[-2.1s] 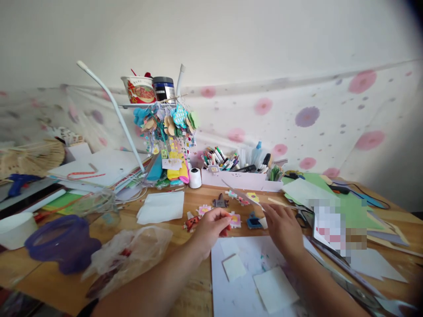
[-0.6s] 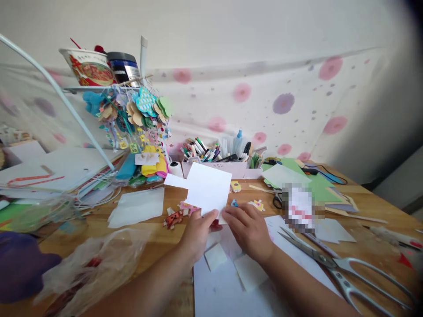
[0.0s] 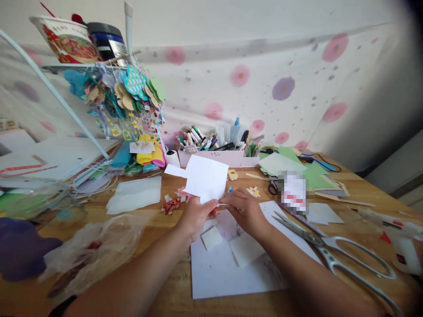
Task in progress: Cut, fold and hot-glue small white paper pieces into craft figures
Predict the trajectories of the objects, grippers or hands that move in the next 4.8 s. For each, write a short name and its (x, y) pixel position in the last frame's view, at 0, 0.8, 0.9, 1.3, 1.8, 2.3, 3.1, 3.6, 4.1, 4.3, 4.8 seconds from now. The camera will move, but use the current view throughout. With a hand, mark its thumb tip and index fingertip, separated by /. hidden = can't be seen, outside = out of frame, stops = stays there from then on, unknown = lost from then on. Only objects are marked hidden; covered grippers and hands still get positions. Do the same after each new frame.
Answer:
large white paper square: (206, 179) (205, 179) (205, 176) (218, 182) stops
small white paper piece: (222, 205) (253, 178) (264, 176) (247, 186) (220, 202) (214, 196) (219, 202) (222, 206) (226, 210) (225, 211) (219, 211)
left hand: (221, 200)/(217, 201) (217, 200)/(212, 203) (217, 197)/(211, 199) (208, 181)/(202, 173) (217, 204)/(214, 207) (213, 197)/(209, 202) (217, 204)/(213, 207) (214, 199)/(215, 202) (218, 204)/(215, 206) (219, 203)/(216, 206) (215, 201)/(212, 209)
right hand: (225, 203)/(218, 204) (253, 179)/(250, 183) (261, 176)/(258, 180) (244, 184)/(245, 183) (226, 197)/(224, 201) (264, 175)/(266, 177) (236, 196)/(235, 197) (226, 203)/(225, 204) (226, 203)/(232, 211) (224, 204)/(230, 212) (221, 207)/(223, 213)

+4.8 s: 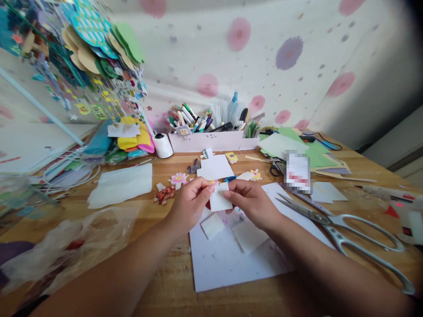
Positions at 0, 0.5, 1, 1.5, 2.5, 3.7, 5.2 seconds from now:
small white paper piece: (220, 197) (226, 203) (224, 200) (224, 200) (221, 196) stops
left hand: (214, 186)/(212, 196) (219, 190)/(218, 199) (219, 193)/(216, 199) (219, 196)/(221, 200) (221, 194)/(220, 197) (219, 193)/(217, 189) (225, 198)/(224, 202)

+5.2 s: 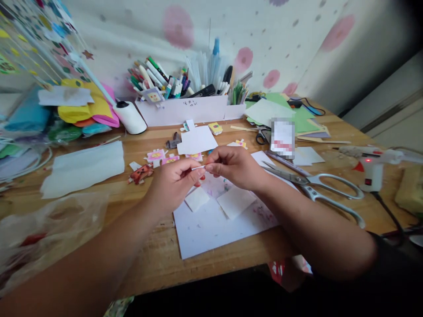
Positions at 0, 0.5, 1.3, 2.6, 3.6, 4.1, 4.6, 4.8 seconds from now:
small white paper piece: (200, 166) (197, 159) (202, 167) (205, 170) (201, 166) (249, 162) (277, 158) (276, 158)
large silver scissors: (307, 182) (307, 182) (307, 182) (304, 183) (303, 204) (302, 228) (322, 222) (329, 220)
left hand: (205, 170)/(204, 175) (191, 160)/(191, 171) (201, 170)/(200, 174) (203, 166)/(201, 180) (203, 168)/(198, 171) (252, 165)/(250, 168) (279, 164)/(280, 165) (277, 163)/(278, 165)
right hand: (203, 168)/(208, 168) (212, 158)/(212, 154) (204, 167)/(210, 170) (321, 189)/(303, 178) unknown

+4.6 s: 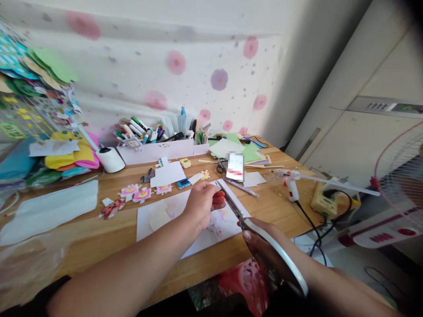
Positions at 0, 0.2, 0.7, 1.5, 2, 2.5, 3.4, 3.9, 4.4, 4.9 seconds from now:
small white paper piece: (215, 185) (216, 185) (212, 187) (192, 185) (190, 211) (163, 210) hidden hidden (137, 184) (137, 185)
large silver scissors: (239, 226) (245, 224) (238, 223) (249, 203) (240, 201) stops
larger folded white tissue: (191, 223) (191, 223) (191, 223) (191, 223) (191, 223) (191, 223) (191, 224) (172, 208) (147, 188) (148, 187)
left hand: (218, 188)/(216, 190) (219, 188)/(217, 189) (214, 190)/(212, 191) (191, 188)/(194, 186) (187, 212)/(186, 216) (171, 208)/(175, 209) (173, 218)/(182, 215) (162, 193)/(169, 196) (148, 183)/(147, 184) (147, 184)/(145, 183)

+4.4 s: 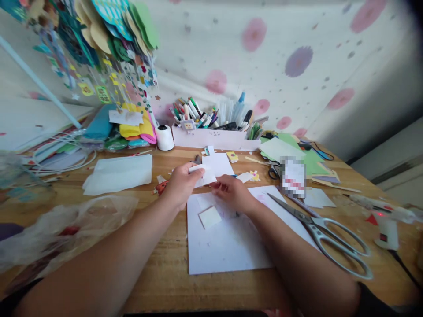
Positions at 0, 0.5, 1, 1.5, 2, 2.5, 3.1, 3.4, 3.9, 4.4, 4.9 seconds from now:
small white paper piece: (196, 168) (195, 170) (202, 177) (224, 179) (228, 176) (219, 178) (221, 179) (223, 182) (220, 182) (223, 182) (228, 183)
larger folded white tissue: (206, 175) (208, 175) (216, 182) (219, 188) (220, 189) (221, 195) (222, 197) (222, 198) (219, 200) (221, 199) (225, 195)
left hand: (208, 171)/(205, 171) (207, 171)/(202, 169) (218, 177)/(216, 177) (219, 179)/(216, 180) (220, 180)/(219, 183) (222, 184)/(223, 186) (224, 187)/(228, 188) (224, 187)/(224, 189) (224, 185)/(220, 186) (223, 186)/(220, 187) (228, 192)/(226, 183)
right hand: (214, 191)/(212, 187) (218, 197)/(218, 196) (227, 189)/(220, 191) (231, 183)/(231, 182) (231, 180)/(235, 181) (229, 184)/(225, 178) (228, 185)/(227, 180) (232, 185)/(228, 184) (227, 189)/(223, 189) (228, 187)/(226, 180) (233, 180)/(236, 181)

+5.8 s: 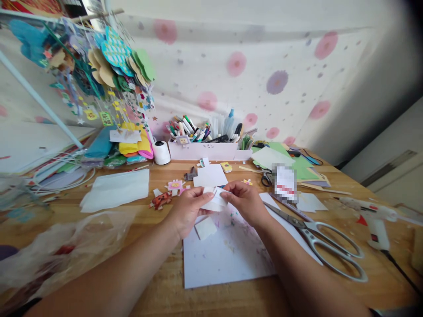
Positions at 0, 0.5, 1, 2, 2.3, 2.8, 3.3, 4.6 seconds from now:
larger folded white tissue: (213, 200) (212, 199) (212, 198) (209, 198) (208, 197) (210, 193) (215, 195) (251, 248)
left hand: (216, 193)/(217, 192) (215, 193)/(214, 192) (213, 190)/(213, 191) (205, 188)/(212, 189) (213, 195)/(214, 193) (213, 193)/(214, 189) (215, 195)/(215, 192) (245, 236)/(244, 231)
right hand: (221, 193)/(224, 194) (219, 196)/(221, 196) (224, 191)/(225, 193) (221, 201)/(215, 200) (220, 200)/(214, 200) (227, 190)/(226, 178) (217, 195)/(221, 197) (257, 244)/(267, 248)

